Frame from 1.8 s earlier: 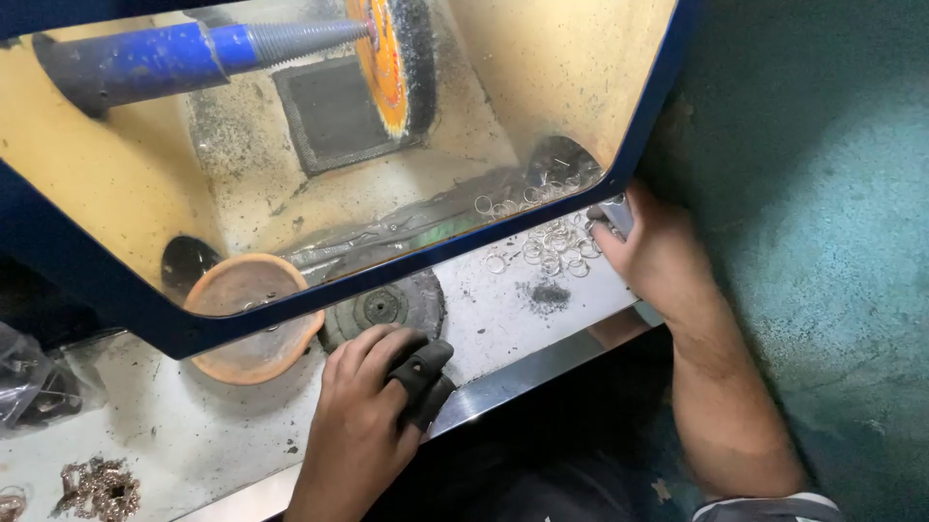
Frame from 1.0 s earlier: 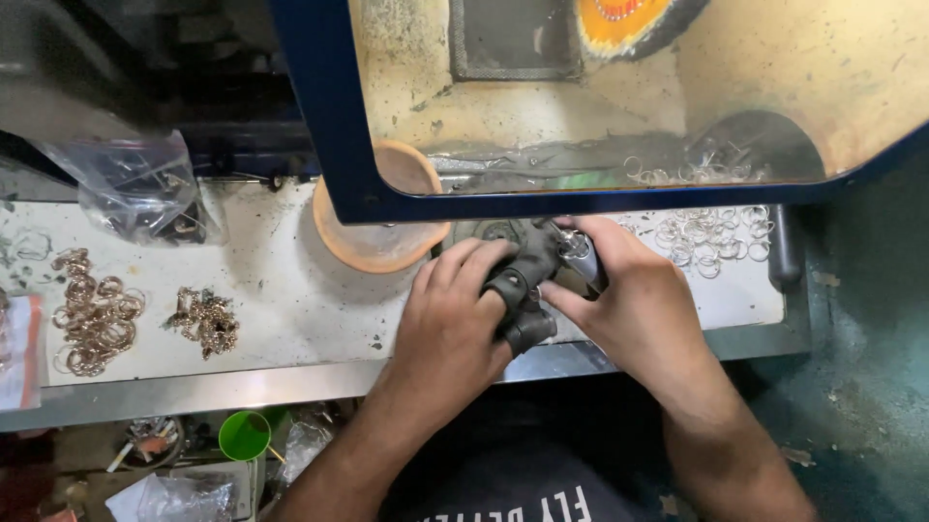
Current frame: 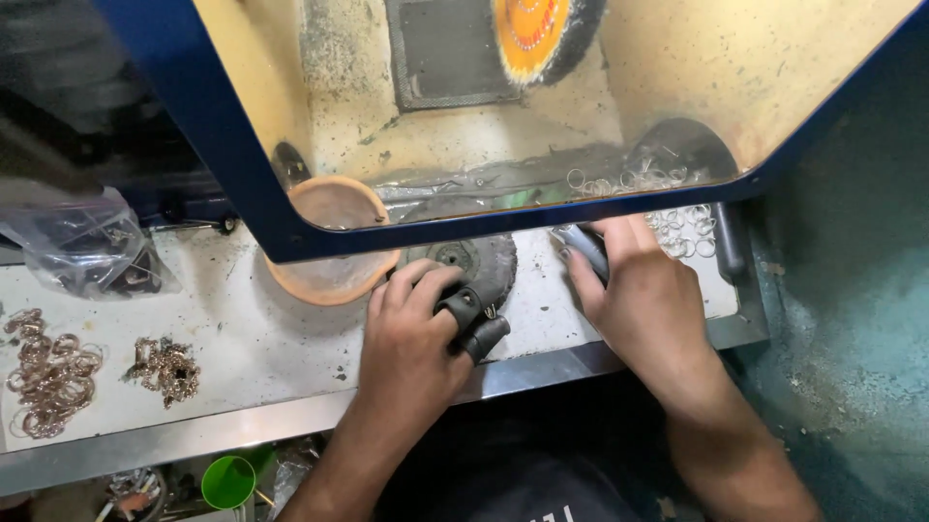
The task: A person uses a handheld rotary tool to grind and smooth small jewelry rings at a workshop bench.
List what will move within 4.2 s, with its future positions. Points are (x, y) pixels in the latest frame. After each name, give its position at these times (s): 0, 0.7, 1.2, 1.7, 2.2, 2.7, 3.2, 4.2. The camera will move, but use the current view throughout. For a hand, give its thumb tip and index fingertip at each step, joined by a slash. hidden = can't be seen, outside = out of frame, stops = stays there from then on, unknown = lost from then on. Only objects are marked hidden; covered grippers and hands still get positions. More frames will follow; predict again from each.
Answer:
grey handheld rotary tool: (586, 249) (583, 252) (549, 267) (571, 278) (549, 302) stops
left hand: (503, 329)/(468, 305) (505, 329)/(469, 303) (463, 343)/(459, 318) (465, 331)/(457, 330) (483, 328)/(466, 313) (488, 326)/(460, 320) (463, 333)/(459, 321) (486, 325)/(469, 307)
right hand: (571, 260)/(592, 237) (570, 259)/(591, 240) (506, 309)/(549, 241) (562, 289)/(572, 258) (525, 317)/(536, 280) (529, 313)/(538, 282) (525, 313)/(534, 283) (520, 316)/(531, 285)

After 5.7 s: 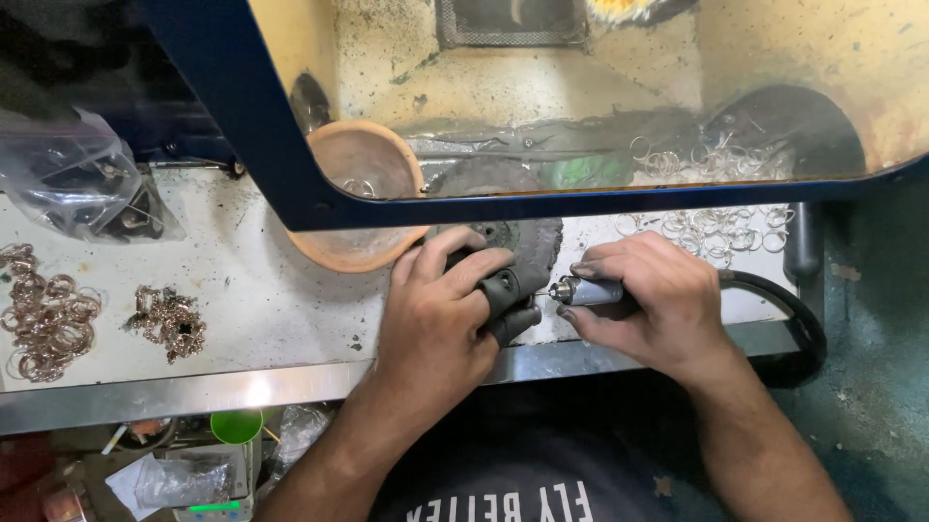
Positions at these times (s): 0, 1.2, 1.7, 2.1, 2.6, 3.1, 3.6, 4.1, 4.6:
grey handheld rotary tool: (592, 291) (592, 292) (589, 291) (591, 288) (589, 288) (590, 292) (592, 293) (662, 286) (666, 273)
left hand: (527, 313)/(499, 303) (532, 312)/(504, 292) (528, 311)/(505, 288) (529, 310)/(508, 286) (515, 306)/(503, 293) (477, 324)/(495, 303) (529, 312)/(519, 284) (519, 316)/(492, 309) (531, 319)/(495, 297)
right hand: (566, 302)/(584, 272) (565, 304)/(584, 275) (558, 305)/(582, 274) (562, 300)/(582, 271) (558, 303)/(582, 269) (560, 307)/(583, 274) (566, 306)/(585, 277) (624, 293)/(666, 258) (636, 279)/(682, 253)

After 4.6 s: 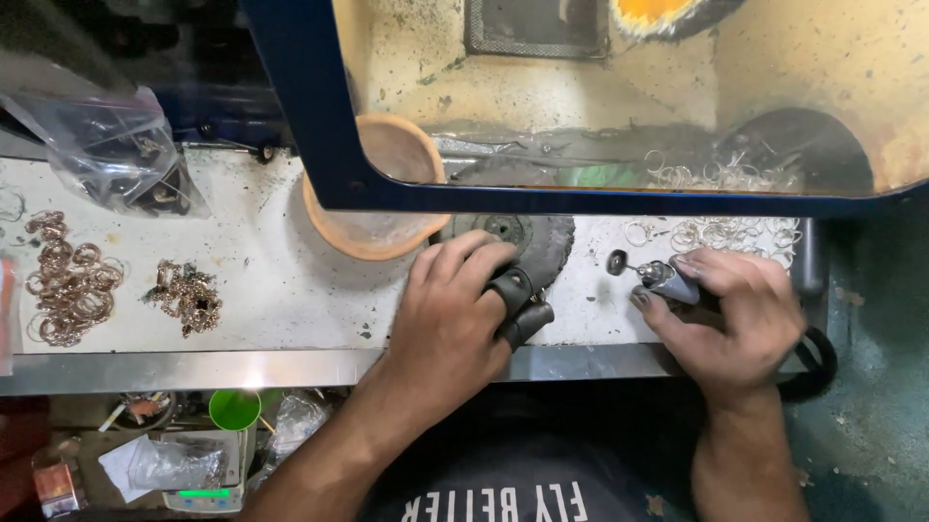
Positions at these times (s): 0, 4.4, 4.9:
right hand: (644, 288)/(691, 266) (641, 297)/(680, 259) (647, 309)/(686, 270)

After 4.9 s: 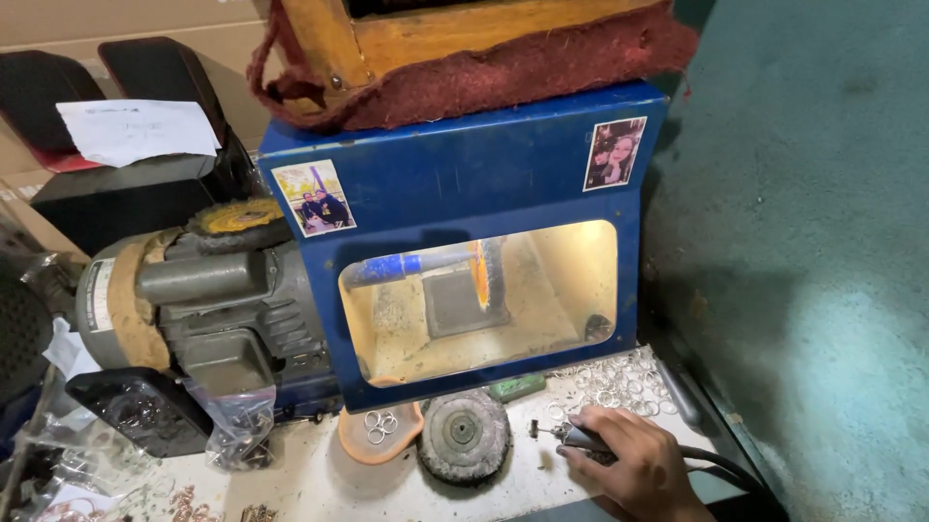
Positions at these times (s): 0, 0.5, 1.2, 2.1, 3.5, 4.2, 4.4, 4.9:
grey handheld rotary tool: (586, 438) (594, 435) (664, 384) (655, 379) (698, 413) (674, 410) (689, 397) (657, 377)
right hand: (566, 455)/(576, 420) (570, 444)/(588, 419) (660, 394)/(654, 359) (655, 398)/(638, 350) (699, 430)/(686, 394) (672, 425)/(659, 396) (680, 402)/(682, 383) (644, 384)/(650, 350)

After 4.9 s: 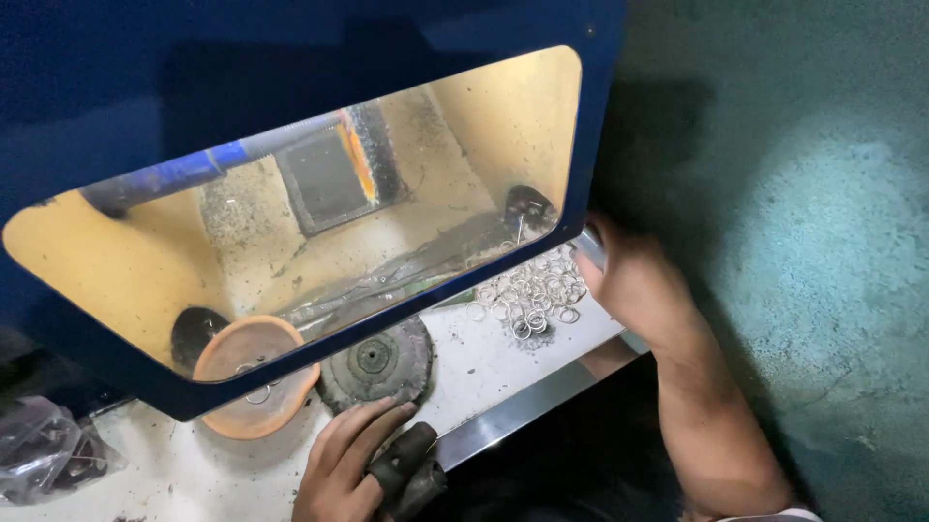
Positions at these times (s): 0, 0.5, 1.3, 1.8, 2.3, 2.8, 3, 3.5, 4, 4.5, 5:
grey handheld rotary tool: (589, 248) hidden hidden (624, 247) (619, 240) (587, 242) (584, 243) (495, 332) (440, 331) (452, 322) (471, 330)
small silver ring: hidden hidden hidden hidden hidden hidden hidden hidden (410, 384) (423, 385) (431, 383)
left hand: (438, 476)/(430, 424) (431, 455)/(423, 414) (433, 458)/(414, 415) (435, 461)/(428, 412) (430, 458)/(422, 419) (424, 457)/(417, 417) (422, 458)/(412, 416) (416, 475)/(393, 433) (428, 427)/(385, 375) (404, 417)/(396, 399) (418, 428)/(403, 399)
right hand: (575, 258)/(581, 215) (546, 223)/(551, 221) (507, 199)/(524, 145) (596, 275)/(622, 235) (586, 275)/(610, 234) (563, 247)/(568, 219) (556, 244)/(568, 219) (479, 358)/(471, 307) (426, 373)/(450, 325) (436, 375)/(463, 316) (440, 385)/(478, 297)

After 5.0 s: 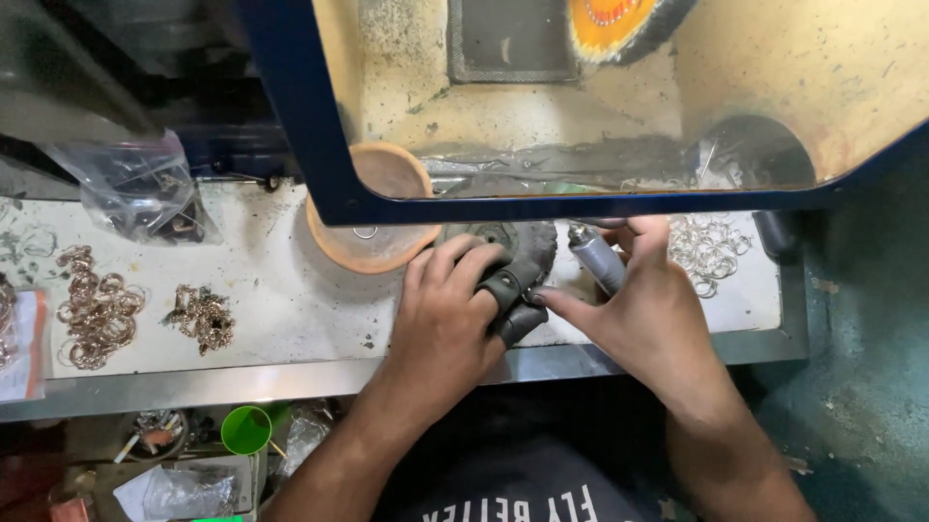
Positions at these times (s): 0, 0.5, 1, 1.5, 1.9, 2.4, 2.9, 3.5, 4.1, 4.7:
grey handheld rotary tool: (599, 261) (622, 271) (615, 242) (627, 270) (593, 304) (580, 297) stops
left hand: (499, 333)/(497, 300) (534, 318)/(502, 296) (493, 324)/(500, 303) (524, 311)/(510, 294) (532, 311)/(507, 297) (474, 325)/(489, 307) (502, 316)/(502, 295) (512, 312)/(505, 292) (516, 311)/(499, 302) (480, 327)/(488, 312)
right hand: (540, 303)/(622, 229) (597, 280)/(622, 246) (605, 252)/(630, 229) (612, 286)/(632, 242) (565, 312)/(587, 288) (553, 308)/(574, 280) stops

